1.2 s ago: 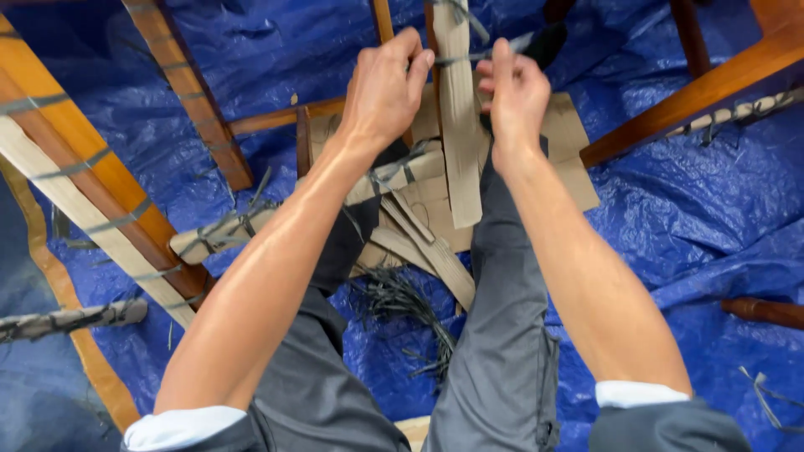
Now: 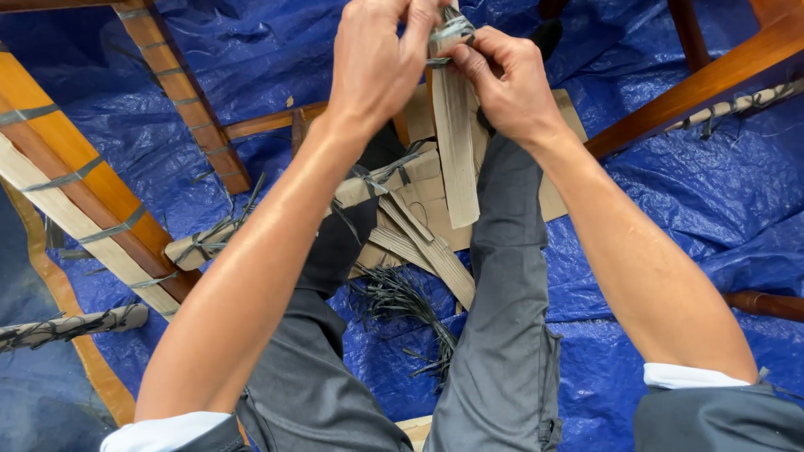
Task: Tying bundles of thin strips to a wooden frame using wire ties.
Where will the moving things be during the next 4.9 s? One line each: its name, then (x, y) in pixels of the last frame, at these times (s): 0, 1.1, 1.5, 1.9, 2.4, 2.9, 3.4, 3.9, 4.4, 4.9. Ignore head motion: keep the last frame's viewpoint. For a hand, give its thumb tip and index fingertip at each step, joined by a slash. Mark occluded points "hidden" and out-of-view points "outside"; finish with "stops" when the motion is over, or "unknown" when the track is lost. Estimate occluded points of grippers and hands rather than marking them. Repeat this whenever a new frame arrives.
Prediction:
gray tie strip: (447, 41) (461, 54) (453, 68) (451, 110) stops
bundle of dark gray ties: (402, 305) (402, 305) (402, 305) (402, 305) (390, 284) (396, 265) (388, 281) (397, 299) stops
gray tie strip: hidden hidden hidden hidden hidden hidden (338, 240) (386, 232) (485, 122) (498, 91)
left hand: (445, 4)/(441, 4) (451, 50)/(444, 37) (428, 56)/(426, 42) (381, 203)/(379, 199) (357, 258)/(356, 250) (360, 253)/(362, 247) (332, 229)/(334, 235) (380, 223)/(375, 231) (393, 75)/(404, 61) (409, 62)/(413, 59)
right hand: (454, 50)/(450, 48) (461, 47)/(470, 43) (497, 81)/(501, 78) (427, 272)/(437, 266) (410, 301)/(420, 291) (414, 291)/(419, 285) (414, 303)/(412, 301) (426, 261)/(428, 226) (503, 127)/(494, 132) (486, 91)/(487, 107)

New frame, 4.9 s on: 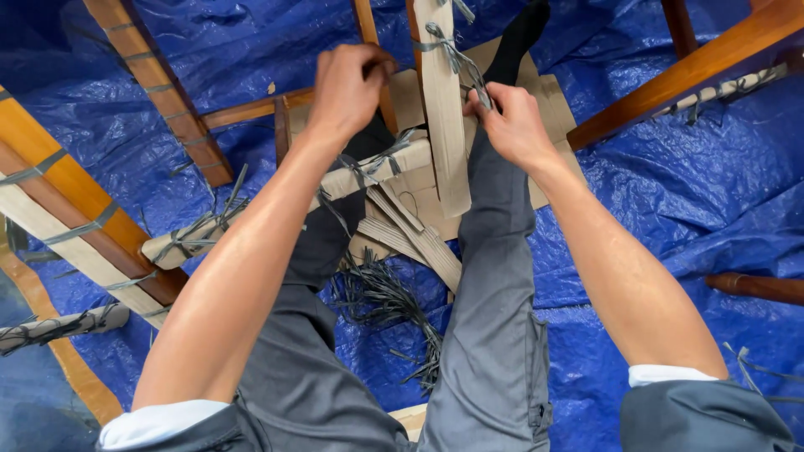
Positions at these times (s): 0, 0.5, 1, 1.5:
gray tie strip: (481, 97) (456, 94) (456, 98) (442, 103)
left hand: (387, 68)/(392, 65) (393, 119)/(384, 124) (429, 121)/(414, 120) (434, 82)/(422, 83)
right hand: (468, 96)/(470, 112) (465, 103)/(471, 103) (433, 94)/(442, 94) (433, 107)/(428, 98)

